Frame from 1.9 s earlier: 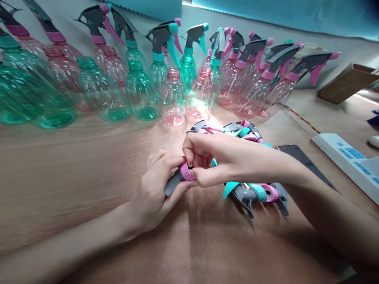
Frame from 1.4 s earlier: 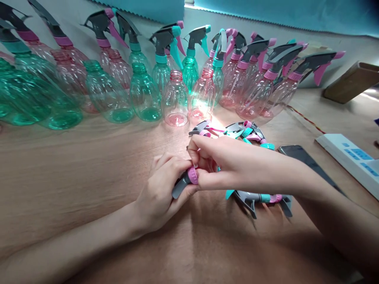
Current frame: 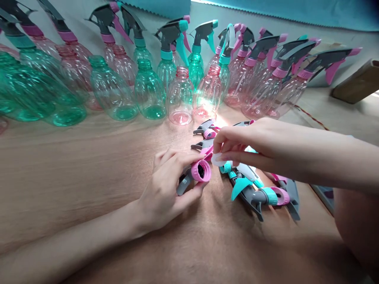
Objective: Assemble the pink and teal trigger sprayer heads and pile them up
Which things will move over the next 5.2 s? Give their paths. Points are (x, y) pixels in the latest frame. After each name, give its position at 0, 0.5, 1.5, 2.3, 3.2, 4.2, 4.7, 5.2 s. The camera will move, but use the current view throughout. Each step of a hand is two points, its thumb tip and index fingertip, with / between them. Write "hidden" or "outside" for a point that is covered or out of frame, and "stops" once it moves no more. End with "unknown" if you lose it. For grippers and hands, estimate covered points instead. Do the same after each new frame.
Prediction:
pink and grey trigger sprayer head: (195, 174) (193, 173) (193, 171) (193, 174) (195, 177) (100, 145) (114, 156) (113, 160)
small white gasket disc: (218, 159) (203, 170) (202, 170) (201, 172) (202, 176) (104, 144) hidden hidden
left hand: (200, 178)/(205, 162) (198, 179)/(203, 167) (199, 176)/(202, 165) (202, 180)/(205, 167) (208, 186)/(207, 173) (112, 151)/(106, 128) (129, 167)/(128, 144) (123, 164)/(123, 151)
right hand: (226, 158)/(224, 160) (206, 169)/(213, 168) (211, 160)/(203, 170) (214, 172)/(199, 154) (216, 178)/(202, 152) (214, 147)/(217, 131) (213, 150)/(209, 141) (200, 137)/(211, 130)

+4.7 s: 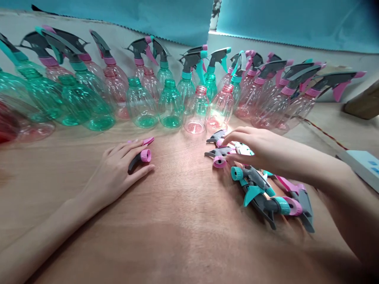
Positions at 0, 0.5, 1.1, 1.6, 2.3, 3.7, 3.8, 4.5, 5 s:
pink and grey trigger sprayer head: (218, 155) (218, 155) (218, 158) (206, 170) (190, 198) (191, 204) (191, 204) (194, 209) (181, 192)
left hand: (152, 168)/(152, 147) (149, 164)/(149, 153) (155, 178)/(164, 172) (192, 196)/(189, 169) (199, 193)/(195, 179) (196, 199)/(200, 189) (196, 199)/(200, 189) (201, 204)/(202, 197) (190, 190)/(191, 178)
right hand: (228, 156)/(223, 148) (215, 145)/(224, 138) (213, 168)/(214, 166) (207, 169)/(201, 168) (194, 184)/(198, 184) (201, 202)/(190, 206) (198, 196)/(191, 208) (199, 195)/(192, 208) (210, 176)/(201, 166)

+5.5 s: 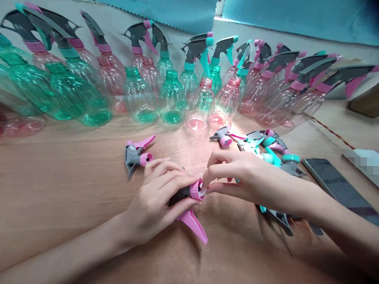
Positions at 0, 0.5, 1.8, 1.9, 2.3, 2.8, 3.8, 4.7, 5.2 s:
small white gasket disc: (202, 192) (209, 173) (195, 185) (194, 184) (195, 185) (194, 186) (194, 186) stops
left hand: (196, 196)/(200, 184) (193, 194)/(193, 179) (196, 196)/(193, 179) (196, 195)/(193, 178) (195, 194)/(194, 178) (194, 195)/(193, 179) (195, 195)/(192, 180) (198, 197)/(198, 181) (197, 196)/(193, 184)
right hand: (208, 192)/(205, 192) (218, 174)/(220, 174) (208, 192)/(200, 192) (206, 191)/(200, 191) (209, 186)/(205, 186) (206, 189)/(198, 184) (204, 192)/(195, 181) (209, 194)/(201, 190) (201, 196)/(195, 190)

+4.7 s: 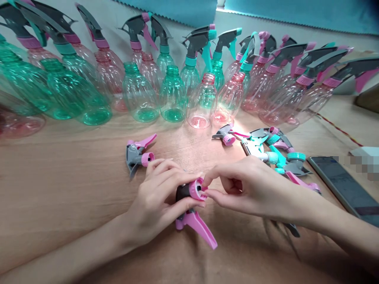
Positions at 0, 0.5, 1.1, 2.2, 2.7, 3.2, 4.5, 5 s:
pink and grey trigger sprayer head: (188, 197) (187, 202) (188, 212) (126, 193) (129, 186) stops
pink and grey trigger sprayer head: (226, 135) (226, 135) (226, 135) (226, 135) (229, 136) (217, 160) (222, 171) (219, 170)
left hand: (202, 199)/(201, 181) (201, 198)/(197, 185) (201, 200)/(202, 181) (159, 174)/(157, 153) (231, 144)/(242, 141) (231, 172)/(226, 157) (230, 181)/(233, 168) (221, 178)/(228, 172)
right hand: (213, 195)/(205, 191) (205, 197)/(198, 191) (223, 196)/(209, 187) (279, 164)/(262, 147) (268, 150)/(255, 138) (325, 140)/(289, 122) (242, 177)/(251, 170) (241, 182)/(255, 173)

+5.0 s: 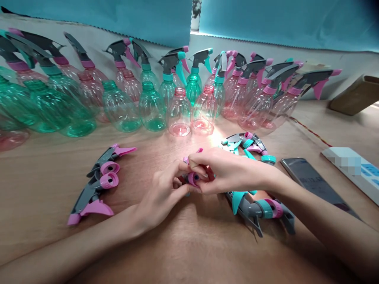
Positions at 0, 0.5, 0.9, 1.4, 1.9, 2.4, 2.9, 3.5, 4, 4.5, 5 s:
small white gasket disc: hidden hidden (193, 172) (195, 178) (197, 179) (194, 179) (196, 180) stops
left hand: (191, 185)/(197, 179) (197, 187)/(196, 177) (198, 181)/(190, 170) (197, 186)/(193, 175) (196, 188)/(194, 175) (197, 187)/(194, 177) (197, 188)/(195, 177) (193, 190)/(192, 183) (193, 188)/(191, 182) (194, 189)/(194, 178) (195, 189)/(193, 180)
right hand: (204, 188)/(212, 179) (205, 185)/(209, 179) (203, 176)/(211, 187) (201, 172)/(201, 181) (205, 171)/(200, 180) (201, 172)/(195, 184) (205, 174)/(195, 185) (204, 180)/(194, 188) (196, 182)/(191, 186) (204, 181)/(196, 188) (209, 179)/(188, 183)

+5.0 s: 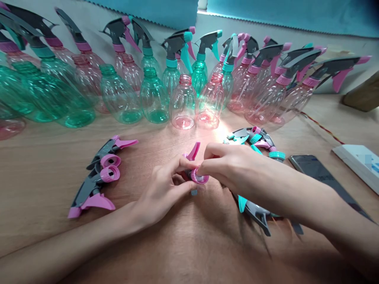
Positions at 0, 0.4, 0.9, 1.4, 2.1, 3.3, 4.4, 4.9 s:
pink and grey trigger sprayer head: (195, 174) (198, 176) (198, 175) (195, 173) (189, 168) (188, 171) (194, 171) (194, 172)
small white gasket disc: (200, 177) (202, 180) (204, 178) (201, 175) (195, 169) hidden (201, 171) (200, 175)
left hand: (199, 185)/(198, 175) (200, 188)/(199, 179) (200, 185)/(202, 181) (199, 183)/(205, 171) (195, 180)/(197, 165) (190, 178)/(197, 167) (198, 183)/(201, 165) (197, 184)/(200, 168)
right hand: (215, 175)/(192, 178) (213, 175)/(201, 186) (211, 177)/(208, 183) (207, 174)/(216, 174) (200, 174)/(216, 164) (201, 175)/(206, 170) (206, 169)/(204, 165) (198, 169)/(219, 157)

